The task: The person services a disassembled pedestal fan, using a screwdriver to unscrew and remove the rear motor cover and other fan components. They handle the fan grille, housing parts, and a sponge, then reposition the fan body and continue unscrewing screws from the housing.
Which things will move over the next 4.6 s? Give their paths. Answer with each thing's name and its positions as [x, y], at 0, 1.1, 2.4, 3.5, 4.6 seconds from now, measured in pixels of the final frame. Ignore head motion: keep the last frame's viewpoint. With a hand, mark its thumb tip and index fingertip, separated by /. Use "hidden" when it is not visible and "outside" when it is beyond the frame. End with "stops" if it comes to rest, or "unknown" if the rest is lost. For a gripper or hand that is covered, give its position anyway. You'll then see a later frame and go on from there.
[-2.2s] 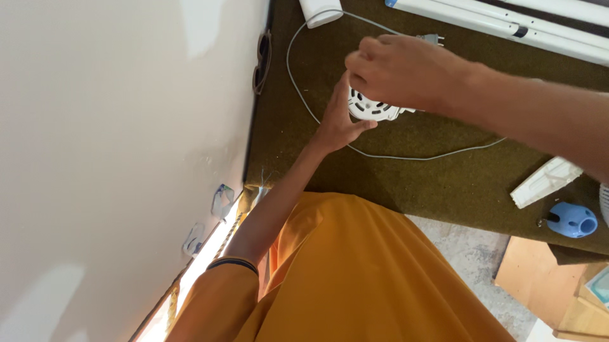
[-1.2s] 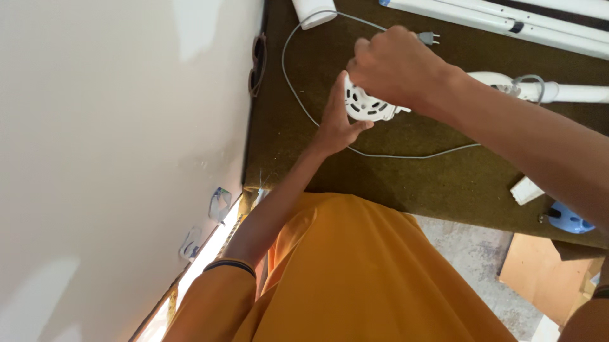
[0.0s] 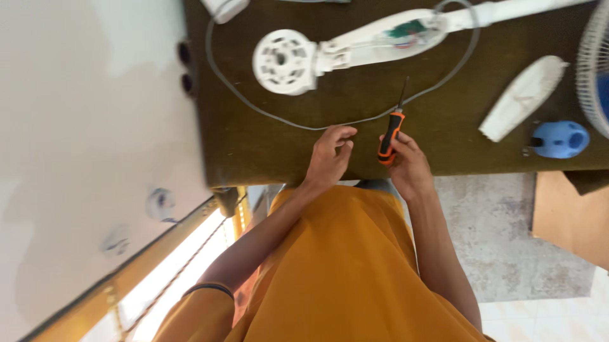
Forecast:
orange and black screwdriver: [394, 125] [466, 93] [477, 95] stops
yellow sponge block: hidden outside outside [561, 89] [319, 68]
left hand: [350, 141]/[354, 127] [431, 105]/[428, 90] [538, 91]/[548, 69] [487, 119]/[487, 118] [311, 92]/[268, 60]
right hand: [396, 140]/[393, 131] [430, 103]/[445, 95] [562, 90]/[585, 78] [544, 102]/[570, 74] [328, 93]/[320, 52]

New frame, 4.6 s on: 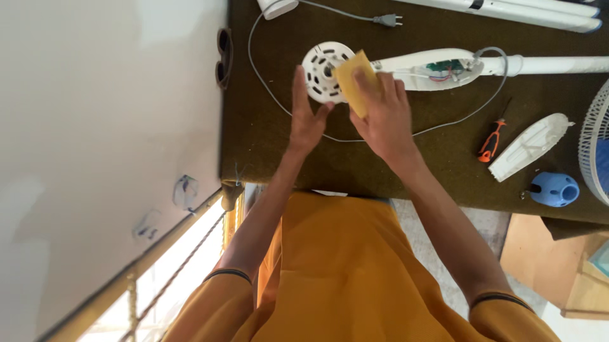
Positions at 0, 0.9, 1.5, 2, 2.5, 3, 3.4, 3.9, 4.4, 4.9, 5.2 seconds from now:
yellow sponge block: [358, 84] [372, 44] [358, 37] [325, 66] [312, 28] [344, 105] [373, 103] [381, 97] [390, 111] [337, 121] [335, 96]
white fan body with motor, pole and cord: [433, 70] [450, 67] [430, 80] [426, 80] [430, 74] [435, 73] stops
left hand: [334, 101]/[301, 63] [350, 111]/[316, 74] [351, 117]/[316, 79] [354, 114]/[312, 74] [354, 116]/[313, 77] [316, 108]/[321, 77] [325, 99]/[318, 70] [324, 98]/[317, 70] [327, 96]/[319, 67] [304, 82]/[320, 66] [292, 80]/[320, 66]
right hand: [355, 107]/[359, 68] [385, 80]/[375, 46] [382, 61]/[352, 38] [358, 61]/[323, 70] [342, 46]/[307, 26] [353, 130]/[354, 94] [383, 127]/[385, 92] [369, 118]/[392, 86] [376, 128]/[407, 106] [333, 148]/[342, 117] [346, 124]/[356, 89]

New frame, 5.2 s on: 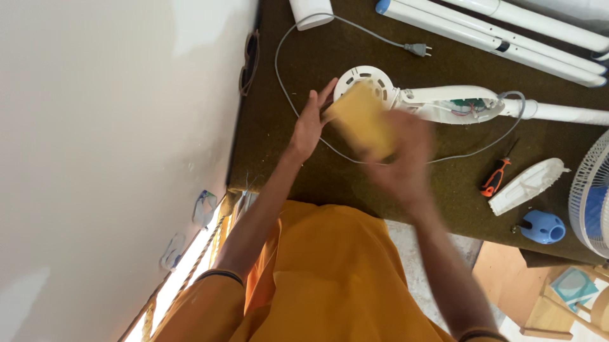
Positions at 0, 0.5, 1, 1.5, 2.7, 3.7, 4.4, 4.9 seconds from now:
yellow sponge block: [363, 120] [378, 33] [425, 51] [424, 112] [492, 180] outside outside outside
white oval plastic housing cover: [527, 186] [527, 186] [527, 186] [527, 186] [527, 186] [527, 186] [527, 186] [508, 171]
white fan body with motor, pole and cord: [457, 105] [445, 107] [446, 106] [461, 102] [454, 104] stops
left hand: [310, 90]/[336, 79] [324, 98]/[330, 81] [340, 110]/[333, 85] [337, 107]/[328, 84] [422, 171]/[429, 146] [548, 197]/[566, 178] [513, 184]/[523, 165] [457, 178]/[469, 151]
right hand: [364, 146]/[381, 114] [390, 48]/[370, 23] [417, 82]/[432, 45] [416, 136]/[434, 107] [463, 185]/[485, 170] [556, 203]/[596, 199] [558, 201]/[601, 201] [469, 186]/[481, 173]

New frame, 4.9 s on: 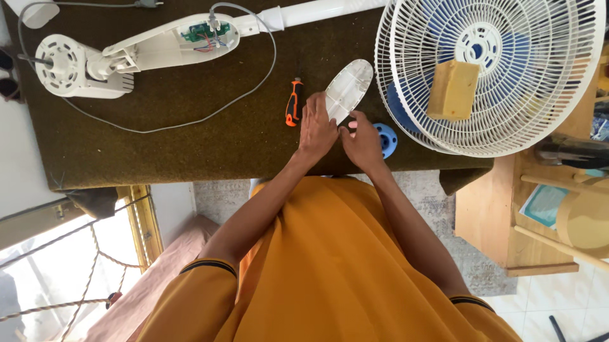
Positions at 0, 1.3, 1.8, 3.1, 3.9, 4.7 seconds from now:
white oval plastic housing cover: [344, 93] [316, 107] [279, 111] [202, 53] [195, 11] [206, 17]
white fan body with motor, pole and cord: [187, 42] [187, 42] [187, 42] [214, 46] [203, 17] [206, 21]
left hand: [334, 120]/[325, 87] [288, 122]/[303, 109] [271, 124]/[286, 113] [176, 60]/[184, 51] [169, 21]/[183, 22] [186, 39]/[199, 46]
right hand: [339, 124]/[350, 106] [345, 117]/[361, 76] [303, 105]/[312, 73] [265, 69]/[241, 18] [263, 45]/outside [270, 52]/outside

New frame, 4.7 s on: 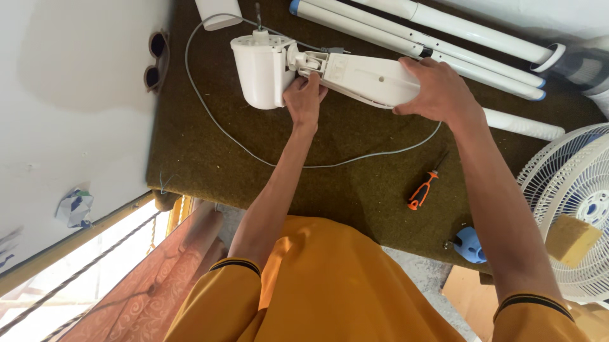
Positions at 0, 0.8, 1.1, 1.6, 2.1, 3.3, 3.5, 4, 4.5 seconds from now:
white oval plastic housing cover: [374, 80] [373, 83] [372, 82] [371, 83] [366, 86] [357, 90] [348, 92] [324, 105] [326, 103]
white fan body with motor, pole and cord: [374, 85] [374, 88] [372, 87] [372, 88] [367, 91] [366, 97] [352, 99] [333, 109] [333, 109]
left hand: [316, 68]/[321, 76] [314, 71]/[319, 74] [315, 71]/[318, 74] [315, 74]/[319, 75] [313, 76]/[317, 76] [306, 77]/[292, 65] [311, 78]/[281, 72] [294, 101]/[273, 87] [308, 94]/[273, 87]
right hand: [395, 115]/[403, 58] [396, 116]/[401, 59] [393, 116]/[399, 58] [392, 117]/[396, 61] [382, 119]/[386, 60] [387, 116]/[394, 96] [378, 116]/[388, 95] [364, 114]/[372, 103] [357, 112]/[382, 70]

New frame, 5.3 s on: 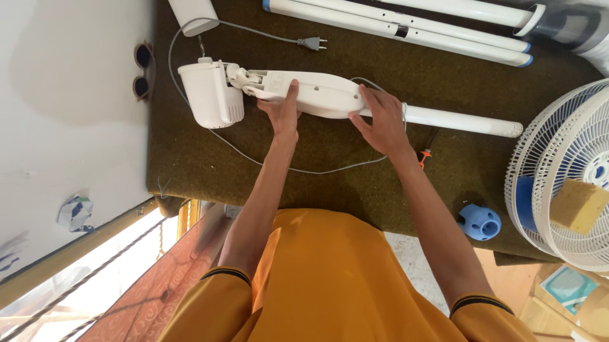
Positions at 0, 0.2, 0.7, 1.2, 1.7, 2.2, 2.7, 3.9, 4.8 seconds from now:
white oval plastic housing cover: [316, 91] [316, 91] [314, 90] [311, 89] [310, 90] [318, 93] [314, 111] [316, 102] [308, 98]
white fan body with motor, pole and cord: [319, 98] [319, 97] [317, 97] [316, 96] [315, 96] [319, 97] [316, 114] [317, 105] [311, 101]
left hand: [297, 76]/[255, 87] [296, 74]/[254, 84] [352, 122]/[333, 73] [334, 96]/[346, 71] [333, 99]/[343, 73] [310, 123]/[320, 73] [307, 115]/[315, 89] [314, 95]/[332, 71] [332, 122]/[337, 77]
right hand: [346, 112]/[355, 79] [354, 112]/[364, 80] [389, 116]/[403, 95] [343, 124]/[351, 78] [339, 114]/[350, 76] [336, 118]/[350, 82] [343, 131]/[343, 87] [356, 128]/[365, 104] [405, 149]/[427, 146]

